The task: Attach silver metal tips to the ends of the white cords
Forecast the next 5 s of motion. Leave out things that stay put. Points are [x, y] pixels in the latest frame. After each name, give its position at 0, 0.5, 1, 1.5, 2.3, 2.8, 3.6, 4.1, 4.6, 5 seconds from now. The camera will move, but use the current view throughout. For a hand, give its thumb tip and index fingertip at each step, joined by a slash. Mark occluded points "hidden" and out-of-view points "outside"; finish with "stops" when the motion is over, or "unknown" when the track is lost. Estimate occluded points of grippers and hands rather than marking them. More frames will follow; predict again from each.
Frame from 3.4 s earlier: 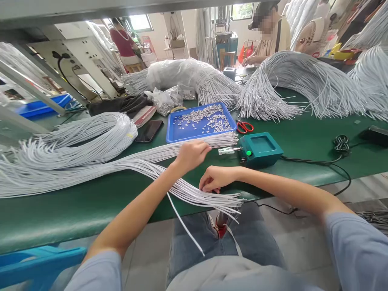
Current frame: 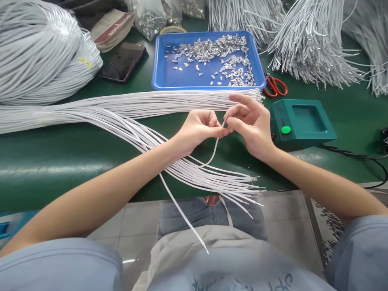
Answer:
left hand: [235, 134]/[208, 131] [241, 133]/[228, 134] [239, 131]/[226, 133] [238, 132]/[228, 134] [240, 133]/[227, 134] [234, 121]/[224, 127] [239, 126]/[226, 137] [241, 131]/[230, 134] [239, 126]/[228, 136] [240, 125]/[229, 137]
right hand: [225, 118]/[224, 99] [226, 119]/[229, 103] [231, 116]/[230, 102] [225, 122]/[234, 107] [226, 120]/[235, 109] [228, 125]/[235, 126] [224, 118]/[236, 110] [226, 119]/[233, 116] [234, 113]/[223, 106] [235, 111]/[223, 114]

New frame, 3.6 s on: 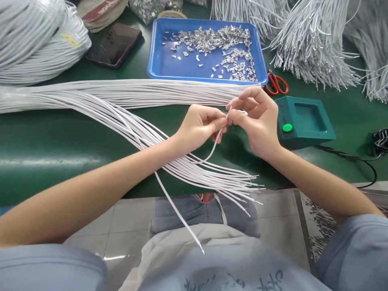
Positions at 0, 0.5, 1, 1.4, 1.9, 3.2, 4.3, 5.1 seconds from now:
left hand: [241, 120]/[226, 132] [244, 124]/[231, 128] [242, 119]/[229, 130] [242, 119]/[229, 131] [242, 122]/[227, 132] [238, 118]/[227, 126] [241, 117]/[225, 129] [239, 118]/[226, 122]
right hand: [226, 110]/[238, 103] [228, 112]/[235, 109] [237, 106]/[225, 97] [238, 103]/[225, 107] [241, 103]/[226, 104] [235, 102]/[228, 108] [225, 111]/[227, 117] [226, 111]/[226, 118]

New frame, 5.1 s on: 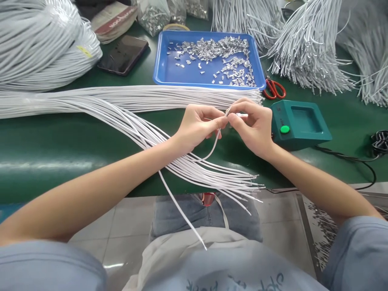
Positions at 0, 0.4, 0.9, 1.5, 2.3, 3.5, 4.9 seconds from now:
white cord: [215, 143] [215, 143] [210, 147] [213, 145] [213, 141] [208, 148] [222, 143]
left hand: [239, 119]/[227, 123] [241, 118]/[228, 127] [242, 118]/[228, 131] [238, 119]/[229, 127] [242, 110]/[235, 119] [225, 112]/[232, 110] [237, 123]/[237, 115]
right hand: [226, 113]/[227, 120] [227, 109]/[230, 120] [229, 113]/[218, 110] [226, 111]/[232, 119] [233, 115]/[232, 94] [237, 112]/[237, 115] [252, 122]/[255, 121]

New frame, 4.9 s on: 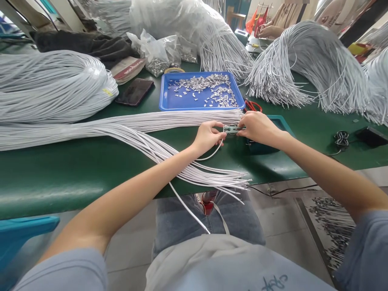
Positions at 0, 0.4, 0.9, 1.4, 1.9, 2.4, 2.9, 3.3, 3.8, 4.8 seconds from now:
white cord: [216, 151] [216, 150] [233, 149] [215, 176] [219, 169] stops
white cord: hidden hidden hidden hidden [173, 124] [173, 114] [205, 152] [209, 153] stops
left hand: [226, 135]/[225, 129] [226, 136]/[226, 128] [235, 146]/[242, 137] [184, 130]/[183, 132] [168, 128]/[174, 129] [173, 116]/[174, 118] [225, 131]/[222, 139] [219, 134]/[217, 137] [221, 135]/[218, 140] [223, 137]/[218, 143]
right hand: [238, 133]/[241, 132] [243, 118]/[238, 120] [251, 115]/[237, 115] [217, 164]/[207, 175] [212, 159]/[201, 164] [213, 158]/[199, 163] [211, 139]/[210, 142] [215, 127]/[212, 115] [212, 130]/[210, 124] [214, 127]/[217, 124]

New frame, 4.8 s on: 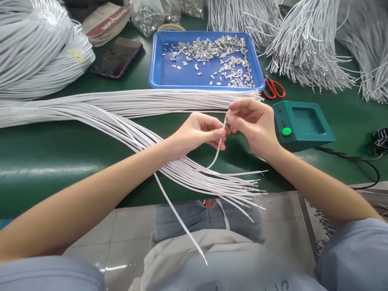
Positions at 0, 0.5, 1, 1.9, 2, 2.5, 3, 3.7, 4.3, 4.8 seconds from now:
white cord: [217, 154] [214, 150] [214, 152] [213, 153] [213, 154] [214, 153] [215, 151] [213, 151] [211, 154] [209, 152]
left hand: [237, 136]/[227, 140] [232, 128]/[226, 129] [235, 135]/[222, 136] [238, 143]/[219, 138] [238, 144]/[220, 139] [236, 137]/[225, 136] [235, 131]/[227, 138] [236, 134]/[224, 134] [225, 131]/[225, 137] [219, 127]/[221, 132]
right hand: [224, 117]/[228, 112] [230, 116]/[228, 107] [224, 122]/[219, 110] [226, 116]/[225, 96] [226, 116]/[225, 96] [230, 120]/[224, 102] [236, 117]/[223, 105] [227, 118]/[224, 113] [228, 122]/[233, 117] [223, 140]/[226, 128]

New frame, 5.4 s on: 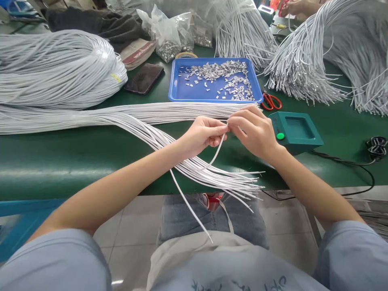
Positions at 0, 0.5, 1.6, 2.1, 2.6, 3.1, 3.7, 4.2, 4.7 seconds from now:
white cord: [218, 150] [218, 152] [222, 150] [222, 149] [223, 150] [250, 151] [226, 170] [235, 170] [235, 170]
white cord: hidden hidden hidden hidden hidden hidden [220, 119] [211, 115] [211, 146]
left hand: [237, 130]/[229, 135] [231, 131]/[227, 135] [241, 132]/[244, 122] [239, 132]/[241, 122] [239, 132]/[239, 123] [249, 156]/[260, 147] [222, 120]/[220, 124] [207, 114]/[211, 116] [270, 187]/[262, 189]
right hand: [232, 122]/[227, 127] [231, 122]/[232, 130] [252, 129]/[256, 128] [252, 129]/[257, 130] [261, 112]/[255, 113] [265, 110]/[250, 110] [216, 164]/[208, 166] [216, 162]/[210, 167] unknown

